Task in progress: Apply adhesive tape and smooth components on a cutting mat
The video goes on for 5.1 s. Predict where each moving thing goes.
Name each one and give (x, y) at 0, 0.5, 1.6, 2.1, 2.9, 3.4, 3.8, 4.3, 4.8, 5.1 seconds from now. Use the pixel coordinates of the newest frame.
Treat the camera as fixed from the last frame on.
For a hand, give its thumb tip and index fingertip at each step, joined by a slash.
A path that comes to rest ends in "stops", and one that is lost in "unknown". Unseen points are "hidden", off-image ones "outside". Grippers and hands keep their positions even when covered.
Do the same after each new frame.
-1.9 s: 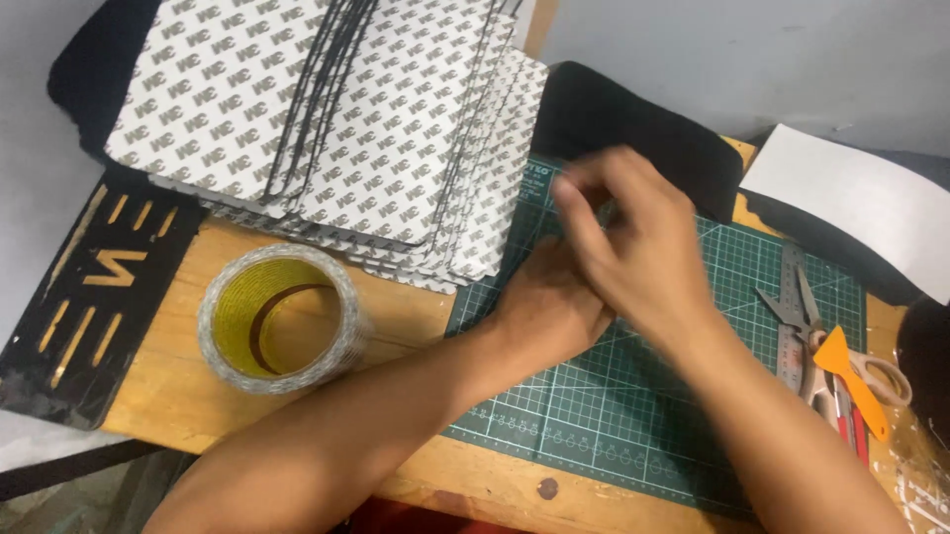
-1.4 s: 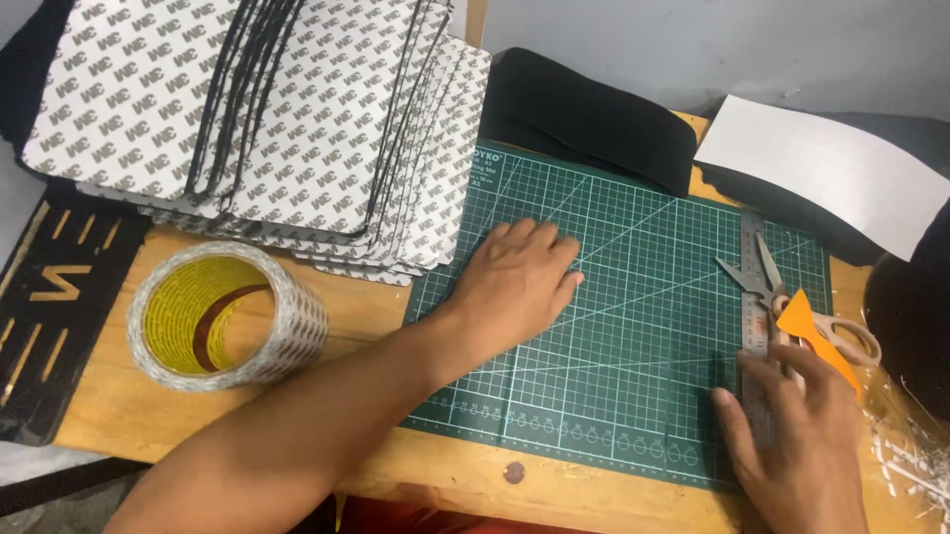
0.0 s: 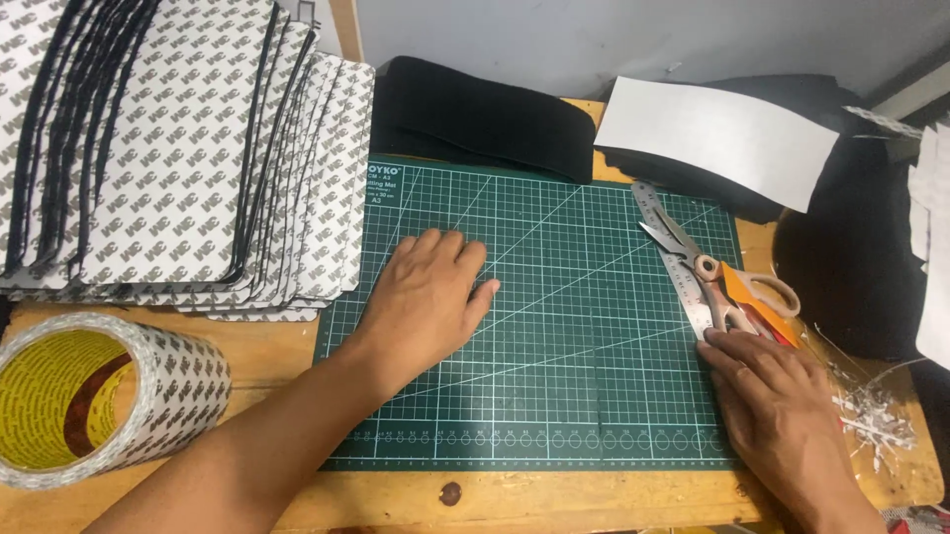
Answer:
wide 3M tape roll: (107, 398) (107, 398) (107, 398) (107, 398) (108, 393) (123, 417) (453, 286) (519, 254) (520, 235) (520, 243)
steel ruler: (701, 317) (716, 354) stops
red utility knife: (766, 329) (837, 417) (801, 382) stops
left hand: (494, 282)/(476, 265) (494, 283)/(475, 266) (517, 348)/(502, 313) (148, 484)/outside (188, 428)/outside (189, 498)/outside (479, 326)/(388, 205) (471, 273)/(457, 203) (499, 310)/(451, 194) (505, 311)/(464, 203)
right hand: (718, 383)/(699, 347) (702, 351)/(690, 310) (544, 180)/(539, 149) (546, 171)/(537, 142) (439, 374)/(413, 294) (442, 376)/(429, 282) (548, 292)/(538, 215) (588, 251)/(571, 213) (593, 241)/(559, 201) (598, 239)/(564, 203)

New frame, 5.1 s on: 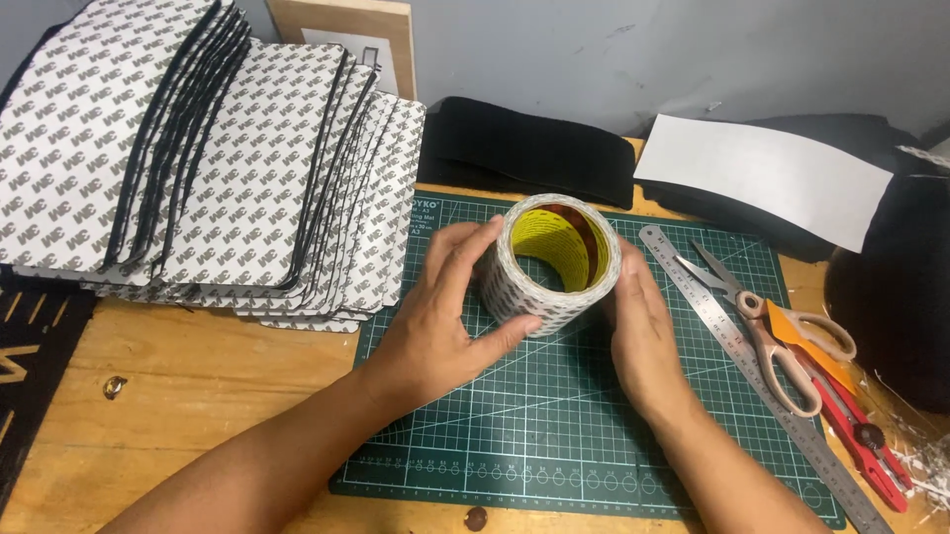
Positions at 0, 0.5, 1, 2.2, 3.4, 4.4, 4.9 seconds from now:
wide 3M tape roll: (549, 264) (549, 278) (551, 315) (514, 283) stops
left hand: (532, 327)/(497, 220) (504, 287)/(496, 236) (504, 345)/(526, 268) (510, 333)/(528, 233) stops
right hand: (627, 261)/(594, 227) (631, 255)/(577, 239) (587, 307)/(589, 242) (535, 376)/(566, 233) (552, 349)/(558, 245) (569, 336)/(559, 296) (570, 332)/(564, 302)

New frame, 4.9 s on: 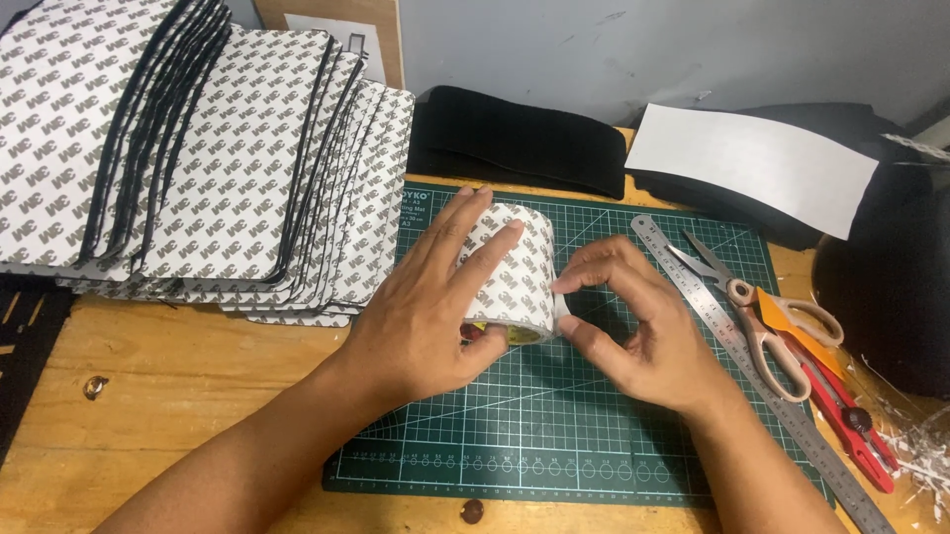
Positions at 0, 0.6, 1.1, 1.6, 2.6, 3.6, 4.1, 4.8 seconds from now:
wide 3M tape roll: (506, 273) (507, 273) (509, 273) (508, 273) (379, 411) (279, 407) (233, 404) (242, 398)
left hand: (500, 326)/(518, 224) (500, 327)/(519, 222) (499, 329)/(518, 223) (514, 336)/(518, 224) (335, 519)/(353, 342) (336, 485)/(254, 429) (245, 495)/(166, 425) (201, 480)/(172, 399)
right hand: (564, 321)/(558, 291) (567, 294)/(567, 294) (575, 287)/(579, 290) (582, 290)/(575, 269) (563, 432)/(572, 456) (582, 421)/(590, 451) (620, 419)/(623, 445) (658, 424)/(665, 445)

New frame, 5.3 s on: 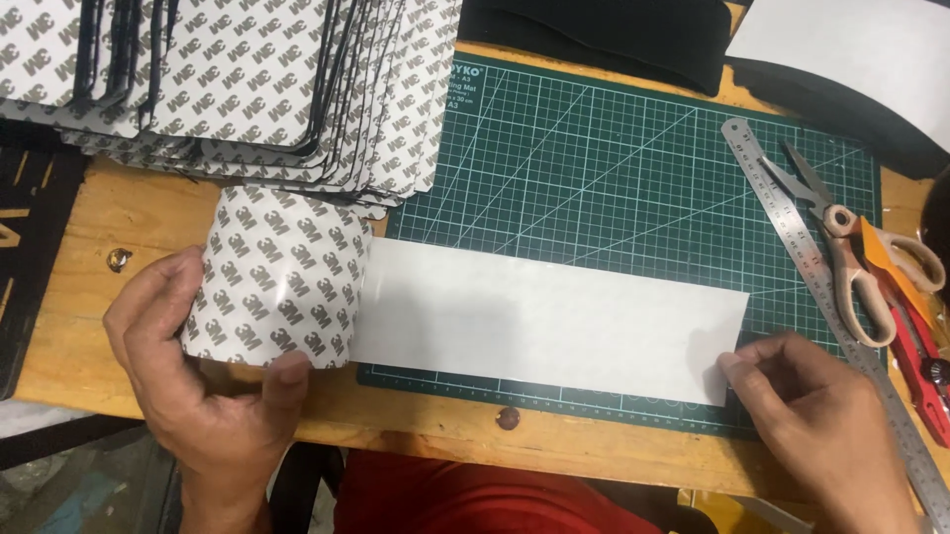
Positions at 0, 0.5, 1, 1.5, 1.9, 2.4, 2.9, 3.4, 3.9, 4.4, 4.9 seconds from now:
wide 3M tape roll: (278, 277) (282, 278) (288, 275) (302, 275) (296, 274) (306, 273) (314, 273) (318, 276) (319, 279) (320, 280) (329, 280)
left hand: (296, 357)/(190, 266) (298, 353)/(191, 267) (301, 354)/(199, 269) (319, 355)/(214, 266) (286, 353)/(206, 261) (326, 350)/(230, 269) (362, 352)/(252, 276) (370, 356)/(265, 275) stops
right hand: (731, 366)/(738, 381) (736, 369)/(746, 378) (742, 368)/(753, 373) (748, 368)/(761, 376) (754, 369)/(759, 371) (762, 364)/(773, 365) (768, 366)/(779, 367) (765, 370)/(778, 378) (770, 370)/(780, 387) (780, 368)/(786, 388) (819, 363)/(812, 368)

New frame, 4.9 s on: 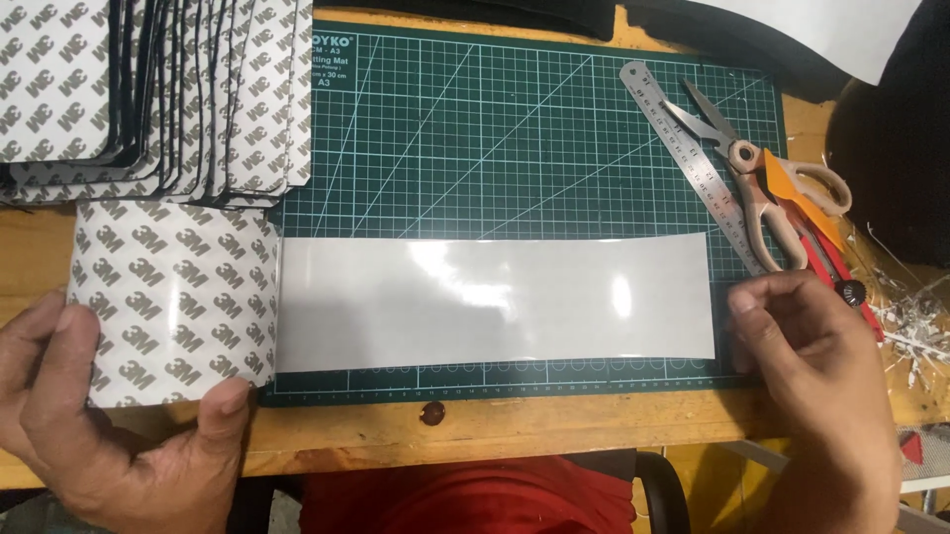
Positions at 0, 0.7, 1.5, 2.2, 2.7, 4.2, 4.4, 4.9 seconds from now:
wide 3M tape roll: (175, 304) (180, 303) (202, 293) (200, 296) (197, 292) (187, 285) stops
curved white 3M backing sheet: (794, 12) (794, 12) (794, 12) (794, 12) outside outside (683, 100) (721, 370)
left hand: (241, 381)/(81, 312) (237, 390)/(87, 314) (253, 386)/(64, 318) (253, 388)/(68, 312) (222, 414)/(5, 332) (471, 423)/(381, 279) (516, 453)/(371, 238) (395, 329)/(377, 275)
right hand: (740, 301)/(735, 306) (713, 315)/(714, 306) (721, 308)/(716, 308) (781, 233)/(779, 248) (760, 59)/outside outside (868, 2)/outside (801, 176)/(754, 159)

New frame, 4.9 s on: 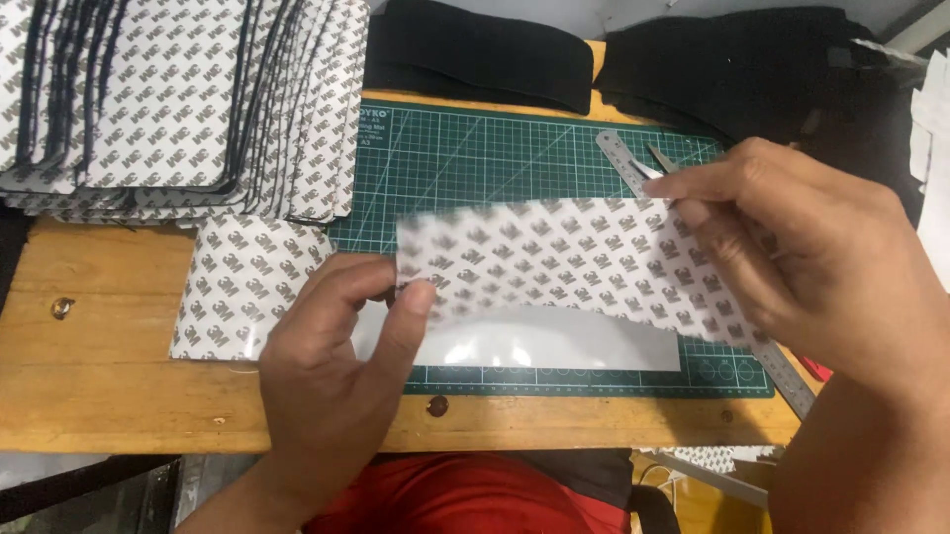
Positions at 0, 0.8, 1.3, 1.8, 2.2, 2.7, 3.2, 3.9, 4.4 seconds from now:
curved white 3M backing sheet: (579, 260) (549, 283) (561, 301) (554, 300) (550, 299) (550, 296) (542, 302) (539, 310) (541, 312)
left hand: (423, 298)/(412, 266) (384, 327)/(372, 311) (413, 331)/(391, 321) (425, 313)/(399, 314) (432, 305)/(403, 320) (424, 308)/(397, 326) (427, 312)/(395, 326) (436, 316)/(411, 322) (440, 317)/(414, 322)
right hand: (694, 206)/(664, 196) (720, 295)/(731, 290) (718, 335)/(719, 312) (705, 319)/(702, 313) (698, 333)/(693, 319) (698, 332)/(692, 334) (685, 331)/(686, 351) (668, 328)/(687, 358) (667, 327)/(684, 358)

